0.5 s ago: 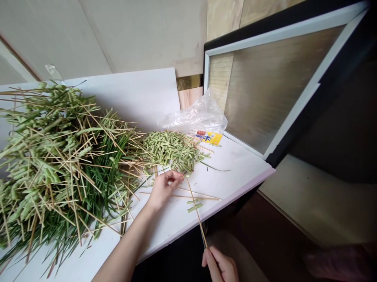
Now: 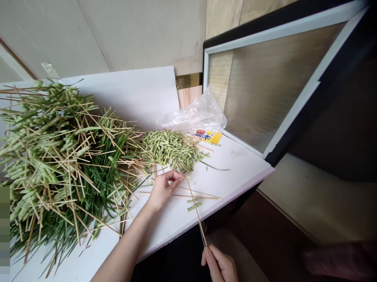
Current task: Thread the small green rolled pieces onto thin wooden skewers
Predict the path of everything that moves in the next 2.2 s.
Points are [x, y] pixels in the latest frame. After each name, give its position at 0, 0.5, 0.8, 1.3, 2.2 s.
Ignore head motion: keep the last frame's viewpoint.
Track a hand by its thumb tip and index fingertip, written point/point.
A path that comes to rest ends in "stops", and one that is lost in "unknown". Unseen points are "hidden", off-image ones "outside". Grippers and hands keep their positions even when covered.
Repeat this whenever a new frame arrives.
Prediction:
left hand: [184, 178]/[184, 179] [182, 178]/[183, 180] [189, 187]/[190, 189] [182, 176]/[182, 176] [182, 180]/[185, 180]

